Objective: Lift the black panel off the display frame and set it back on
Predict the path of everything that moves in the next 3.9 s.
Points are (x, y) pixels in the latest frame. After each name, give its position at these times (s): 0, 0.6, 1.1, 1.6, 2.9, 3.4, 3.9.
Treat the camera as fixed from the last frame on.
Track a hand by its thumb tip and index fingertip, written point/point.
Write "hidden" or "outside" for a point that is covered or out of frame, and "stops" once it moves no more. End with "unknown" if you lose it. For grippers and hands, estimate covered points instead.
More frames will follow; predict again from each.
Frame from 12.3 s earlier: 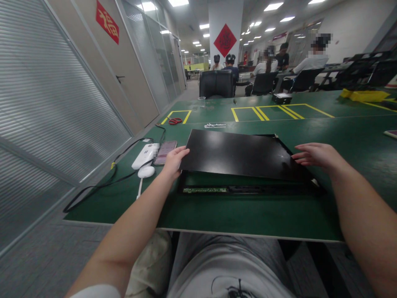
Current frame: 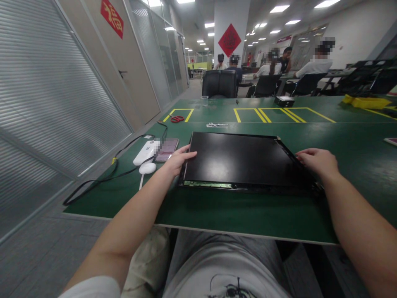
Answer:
flat black panel: (242, 159) (242, 158) (244, 154) (246, 150) hidden hidden (325, 144)
left hand: (198, 155)/(196, 145) (197, 155)/(197, 142) (198, 152)/(196, 133) (185, 143)/(185, 137) (199, 155)/(202, 152) (198, 160)/(200, 157) (197, 163)/(200, 161)

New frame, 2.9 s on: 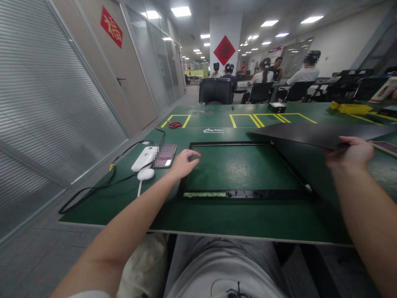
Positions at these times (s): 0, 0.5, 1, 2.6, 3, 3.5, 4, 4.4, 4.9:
flat black panel: hidden hidden (315, 148) (317, 145) (283, 142) (250, 152) (234, 155) (233, 155) (235, 160)
left hand: (197, 160)/(200, 157) (196, 165)/(198, 162) (195, 168)/(198, 166) (189, 164)/(194, 161) (191, 156)/(190, 153) (188, 157)/(192, 150) (181, 153)/(185, 145) (181, 154)/(183, 146) (188, 159)/(185, 154)

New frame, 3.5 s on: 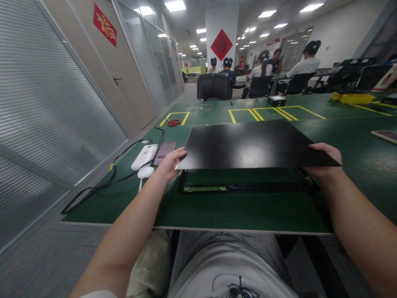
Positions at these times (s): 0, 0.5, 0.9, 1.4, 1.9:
flat black panel: (249, 147) (234, 150) (232, 150) (235, 154) (236, 155)
left hand: (187, 154)/(191, 146) (180, 150)/(184, 142) (180, 150)/(182, 143) (187, 156)/(184, 150) (188, 157)/(185, 151)
right hand: (307, 147)/(300, 142) (298, 149)/(287, 147) (299, 150)/(294, 146) (295, 151)/(294, 149) (294, 152)/(292, 150)

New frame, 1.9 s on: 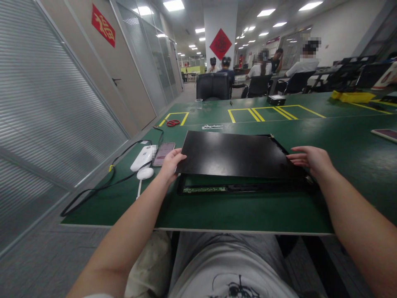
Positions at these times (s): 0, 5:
flat black panel: (236, 155) (240, 162)
left hand: (187, 157)/(185, 152) (193, 167)/(192, 163)

